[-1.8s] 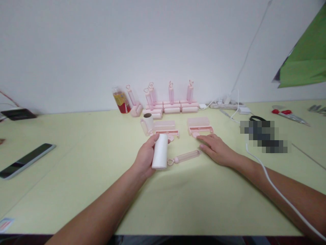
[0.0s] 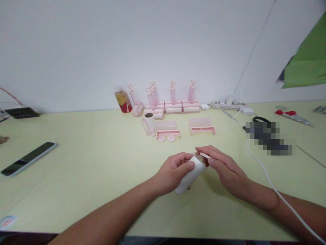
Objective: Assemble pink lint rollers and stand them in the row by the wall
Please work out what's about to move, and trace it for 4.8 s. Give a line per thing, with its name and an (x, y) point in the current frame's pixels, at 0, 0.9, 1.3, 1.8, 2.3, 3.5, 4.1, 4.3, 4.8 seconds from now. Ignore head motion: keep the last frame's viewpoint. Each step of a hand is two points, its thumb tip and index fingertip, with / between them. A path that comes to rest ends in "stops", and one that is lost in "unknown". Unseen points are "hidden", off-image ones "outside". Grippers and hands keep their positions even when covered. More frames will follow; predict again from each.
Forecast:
white adhesive roll: (190, 175) (190, 175) (186, 173) (188, 173) (186, 172) (172, 157) (172, 158) (170, 154) (179, 158)
pink roller frame: (202, 131) (202, 131) (202, 131) (202, 131) (202, 131) (202, 131) (215, 141) (223, 152) (207, 190)
left hand: (196, 164)/(198, 162) (195, 164)/(197, 162) (189, 160)/(193, 158) (191, 162)/(195, 159) (189, 159)/(193, 157) (172, 144)/(176, 137) (172, 142)/(176, 139) (169, 140)/(173, 139) (176, 142)/(176, 143)
right hand: (208, 159)/(196, 152) (209, 165)/(205, 159) (214, 140)/(212, 134) (212, 172)/(200, 158) (216, 168)/(217, 144) (214, 138)/(214, 129) (223, 131)/(221, 131) (219, 137)/(217, 128) (206, 161)/(202, 160)

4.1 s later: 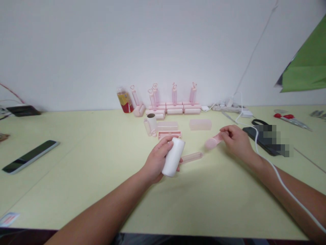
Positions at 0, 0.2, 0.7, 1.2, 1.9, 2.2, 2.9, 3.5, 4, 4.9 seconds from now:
white adhesive roll: (173, 157) (172, 153) (180, 157) (185, 164) (188, 169) (189, 171) (195, 175) (196, 180) (193, 175) (189, 170)
pink roller frame: (215, 141) (223, 151) (208, 186) (200, 182) (201, 179) (200, 179) (206, 185) (207, 190) (202, 183) (197, 174)
left hand: (174, 142)/(178, 138) (171, 139)/(175, 139) (178, 141)/(177, 142) (185, 147)/(183, 147) (190, 151)/(188, 151) (193, 155)/(191, 150) (209, 192)/(213, 177) (207, 197)/(216, 179) (199, 190)/(209, 170) (193, 184)/(202, 160)
right hand: (223, 133)/(221, 133) (219, 138)/(217, 129) (207, 160)/(202, 160) (202, 165)/(201, 165) (204, 160)/(203, 165) (203, 160)/(203, 167) (206, 170)/(203, 190) (206, 178)/(203, 190) (201, 171)/(198, 180) (204, 173)/(199, 166)

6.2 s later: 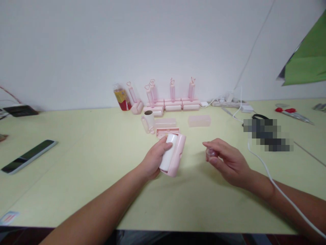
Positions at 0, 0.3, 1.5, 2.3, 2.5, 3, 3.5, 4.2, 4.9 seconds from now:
white adhesive roll: (169, 152) (173, 155) (180, 161) (182, 159) (183, 160) (185, 160) (183, 154) (186, 157) (187, 157)
pink roller frame: (177, 156) (182, 159) (188, 166) (189, 168) (189, 170) (191, 171) (189, 164) (194, 162) (195, 163)
translucent pink handle with loop: (211, 154) (201, 163) (198, 169) (198, 171) (198, 172) (198, 173) (197, 167) (217, 173) (217, 175)
translucent pink roller cover: (199, 121) (199, 121) (199, 121) (199, 121) (199, 121) (199, 121) (199, 121) (202, 120) (182, 130)
left hand: (174, 144)/(176, 139) (177, 147)/(180, 142) (185, 154)/(187, 147) (192, 164)/(188, 148) (193, 165)/(188, 149) (194, 167)/(190, 151) (192, 160)/(189, 144) (201, 123)/(203, 116) (182, 132)/(182, 124)
right hand: (210, 160)/(203, 146) (200, 170)/(197, 162) (197, 175)/(192, 174) (198, 179)/(195, 180) (198, 179)/(193, 181) (197, 179)/(198, 184) (195, 173)/(201, 178) (200, 169)/(199, 173) (199, 169)/(196, 172)

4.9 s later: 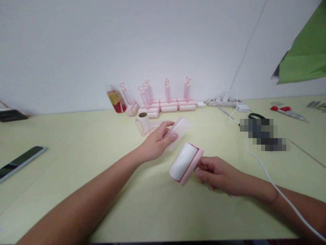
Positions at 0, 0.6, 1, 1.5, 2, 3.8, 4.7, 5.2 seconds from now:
pink roller frame: (192, 167) (191, 167) (191, 169) (189, 167) (185, 162) hidden (136, 114) (136, 111)
translucent pink handle with loop: (214, 180) (213, 185) (213, 188) (212, 188) (214, 167) hidden (133, 101) (133, 98)
translucent pink roller cover: (177, 133) (173, 153) (178, 158) (180, 159) (182, 153) hidden hidden hidden
left hand: (178, 136)/(177, 127) (173, 160)/(175, 144) (177, 164)/(176, 146) (182, 166)/(181, 145) (177, 178)/(187, 158) unknown
right hand: (196, 175)/(193, 177) (196, 176)/(190, 176) (195, 176)/(191, 178) (192, 174)/(196, 180) (200, 159)/(190, 174) (195, 165)/(189, 171) (195, 170)/(188, 171) (195, 171)/(188, 171)

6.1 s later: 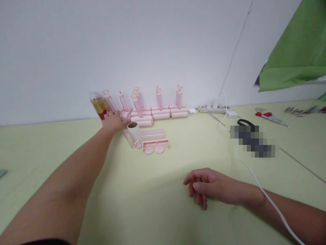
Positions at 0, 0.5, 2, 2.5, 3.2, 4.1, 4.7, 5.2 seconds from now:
white adhesive roll: (134, 131) (134, 131) (183, 155) (192, 165) (192, 170) (194, 170) (198, 168) (198, 162)
round pink end cap: (159, 149) (159, 149) hidden hidden (162, 156) (178, 164) (184, 158) (186, 151)
right hand: (192, 188)/(187, 188) (192, 189)/(187, 188) (199, 180)/(187, 164) (195, 173)/(192, 171) (193, 184)/(189, 175) (194, 184)/(190, 175) (197, 174)/(194, 173) (200, 166)/(197, 170)

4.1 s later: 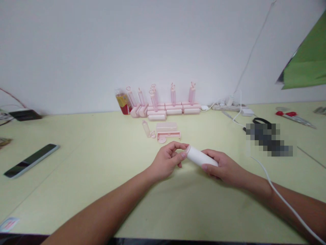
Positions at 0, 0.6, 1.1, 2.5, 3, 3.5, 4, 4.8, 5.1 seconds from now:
white adhesive roll: (202, 159) (205, 157) (206, 153) (203, 155) (203, 155) (203, 156) (203, 153) (204, 151) (206, 151)
round pink end cap: (187, 149) (193, 145) (195, 140) hidden hidden hidden hidden hidden hidden
round pink end cap: (162, 140) (162, 140) (163, 141) (184, 148) (184, 148) (186, 150) (187, 147) (189, 144) (191, 144)
left hand: (188, 154)/(187, 151) (186, 166)/(189, 142) (170, 153)/(168, 142) (185, 149)/(184, 147) (186, 151)/(184, 148) (187, 154)/(186, 150) (178, 148)/(174, 135) (187, 162)/(181, 137) (191, 166)/(192, 143)
right hand: (201, 167)/(198, 161) (204, 159)/(201, 160) (208, 153)/(204, 157) (212, 158)/(202, 150) (211, 157)/(201, 150) (209, 158)/(200, 152) (210, 153)/(201, 149) (211, 150)/(203, 147) (212, 151)/(204, 145)

